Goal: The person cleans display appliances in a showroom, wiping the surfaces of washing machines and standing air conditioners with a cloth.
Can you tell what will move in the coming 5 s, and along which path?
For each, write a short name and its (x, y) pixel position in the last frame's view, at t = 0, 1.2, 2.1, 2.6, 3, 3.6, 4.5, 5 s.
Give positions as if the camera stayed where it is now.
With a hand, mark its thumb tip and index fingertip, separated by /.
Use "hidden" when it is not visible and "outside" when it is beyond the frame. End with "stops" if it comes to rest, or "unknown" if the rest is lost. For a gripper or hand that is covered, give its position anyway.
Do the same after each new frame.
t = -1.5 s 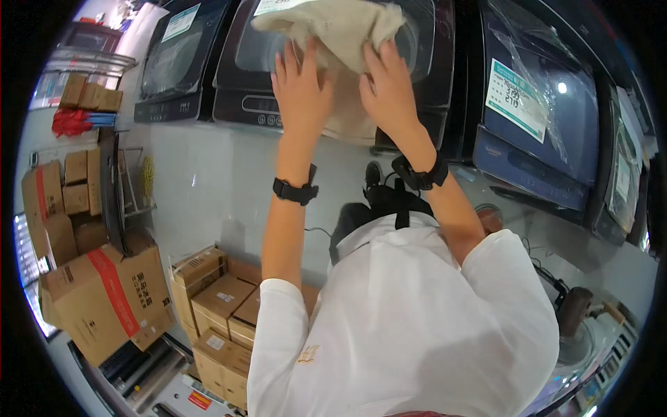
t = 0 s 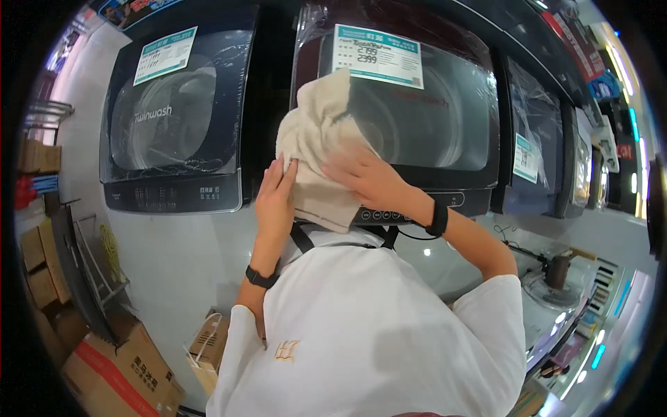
beige cleaning cloth: (321, 154) (371, 151) (385, 145) (397, 153) (425, 168) (486, 150) (480, 151) (469, 138)
left hand: (281, 185)/(295, 157) (355, 180)/(365, 153) (378, 184)/(389, 154) (384, 189)/(391, 159) (398, 185)/(405, 156) (480, 162)/(484, 142) (468, 174)/(468, 146) (462, 156)/(452, 131)
right hand: (351, 189)/(327, 169) (421, 187)/(416, 161) (396, 180)/(397, 160) (410, 185)/(415, 166) (441, 194)/(450, 173) (495, 158)/(499, 141) (493, 176)/(495, 156) (483, 149)/(477, 132)

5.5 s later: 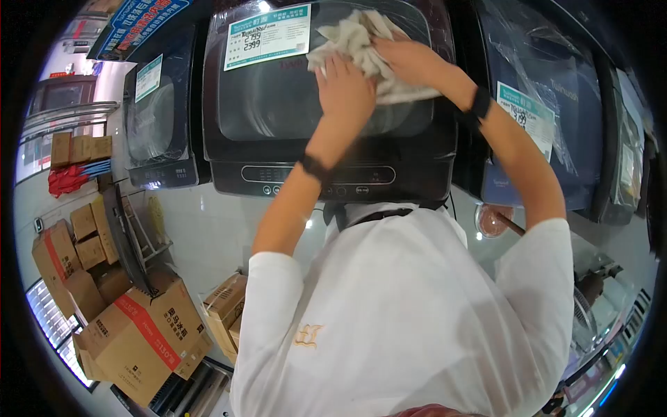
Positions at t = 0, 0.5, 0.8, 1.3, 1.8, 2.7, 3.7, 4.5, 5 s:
beige cleaning cloth: (367, 56) (361, 30) (375, 16) (396, 5) (397, 54) (370, 131) (169, 160) (142, 152) (137, 152)
left hand: (372, 80)/(346, 59) (378, 61)/(351, 39) (378, 50)/(354, 28) (385, 15)/outside (385, 87)/(368, 57) (346, 164)/(336, 132) (164, 168)/(151, 156) (135, 164)/(129, 156) (133, 164)/(130, 153)
right hand: (391, 60)/(370, 44) (387, 42)/(365, 28) (396, 5)/outside (430, 1)/outside (438, 83)/(424, 57) (407, 146)/(389, 117) (185, 164)/(172, 152) (151, 148)/(143, 140) (143, 154)/(136, 142)

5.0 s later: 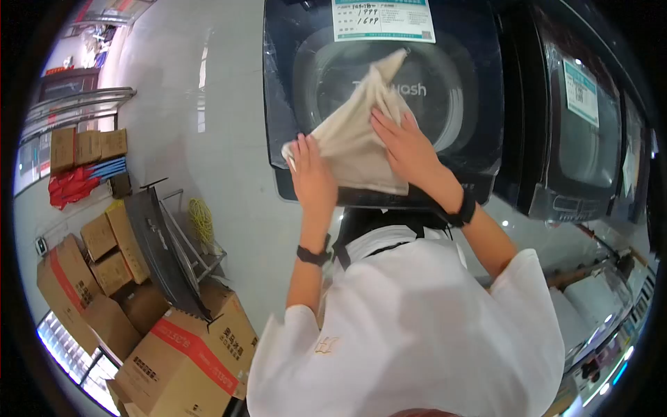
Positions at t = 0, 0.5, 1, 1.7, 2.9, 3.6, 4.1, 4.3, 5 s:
beige cleaning cloth: (356, 138) (332, 155) (327, 152) (317, 153) (390, 139) (429, 151) (565, 197) (566, 188) (571, 185)
left hand: (320, 159)/(309, 137) (297, 174)/(289, 153) (303, 178)/(296, 155) (296, 178)/(287, 159) (372, 168)/(375, 144) (405, 172)/(421, 151) (531, 200)/(552, 187) (545, 201)/(559, 186) (554, 189)/(567, 179)
right hand: (392, 147)/(375, 120) (370, 176)/(357, 152) (356, 178)/(347, 153) (363, 162)/(347, 138) (418, 150)/(410, 123) (440, 179)/(447, 157) (563, 215)/(583, 206) (556, 205)/(572, 195) (565, 208)/(575, 197)

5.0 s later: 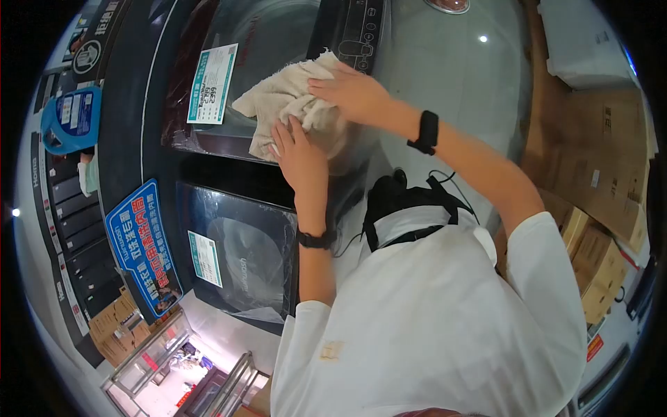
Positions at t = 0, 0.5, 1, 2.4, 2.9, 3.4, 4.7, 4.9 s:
beige cleaning cloth: (296, 106) (287, 80) (321, 107) hidden hidden hidden hidden hidden
left hand: (304, 139)/(289, 117) (298, 103)/(284, 86) (329, 140)/(313, 113) unknown
right hand: (337, 101)/(315, 89) (305, 74)/(292, 64) (342, 124)/(335, 119) unknown

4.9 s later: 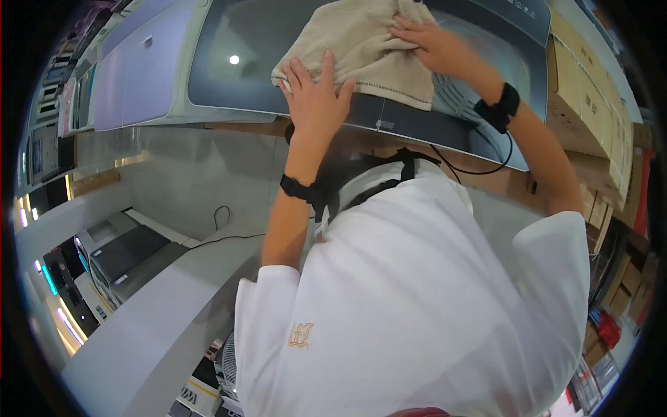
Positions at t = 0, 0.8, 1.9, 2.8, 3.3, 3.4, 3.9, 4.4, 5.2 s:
beige cleaning cloth: (361, 52) (311, 86) (268, 90) (246, 78) (277, 81) (282, 69) (404, 86) (460, 103) (358, 61)
left hand: (350, 83)/(329, 54) (320, 111)/(293, 92) (279, 114)/(243, 104) (236, 86)/(210, 85) (270, 89)/(243, 78) (280, 84)/(255, 69) (374, 112)/(387, 86) (434, 102)/(453, 90) (333, 59)/(330, 40)
right hand: (420, 54)/(391, 37) (360, 104)/(334, 92) (322, 106)/(288, 96) (266, 60)/(243, 58) (318, 69)/(287, 63) (324, 52)/(292, 44) (454, 133)/(436, 102) (490, 162)/(484, 127) (394, 63)/(370, 46)

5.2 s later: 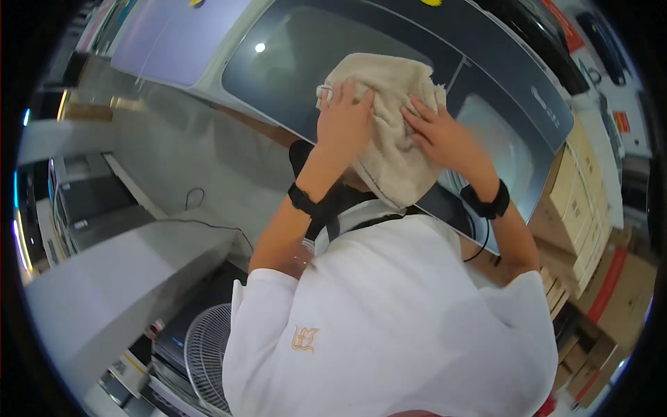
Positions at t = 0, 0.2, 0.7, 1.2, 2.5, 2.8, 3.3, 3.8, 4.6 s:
beige cleaning cloth: (388, 123) (354, 137) (313, 108) (268, 91) (179, 48) (183, 48) (169, 63) (162, 65) (150, 51)
left hand: (367, 112)/(371, 92) (341, 139)/(335, 115) (305, 102)/(294, 82) (262, 99)/(254, 80) (170, 51)/(169, 37) (170, 67)/(171, 47) (168, 60)/(174, 45) (168, 55)/(174, 37) (146, 57)/(151, 42)
right hand: (418, 138)/(404, 113) (385, 176)/(372, 147) (338, 134)/(324, 117) (287, 102)/(278, 97) (191, 42)/(185, 32) (194, 55)/(191, 38) (170, 66)/(178, 49) (166, 53)/(173, 39) (148, 61)/(149, 48)

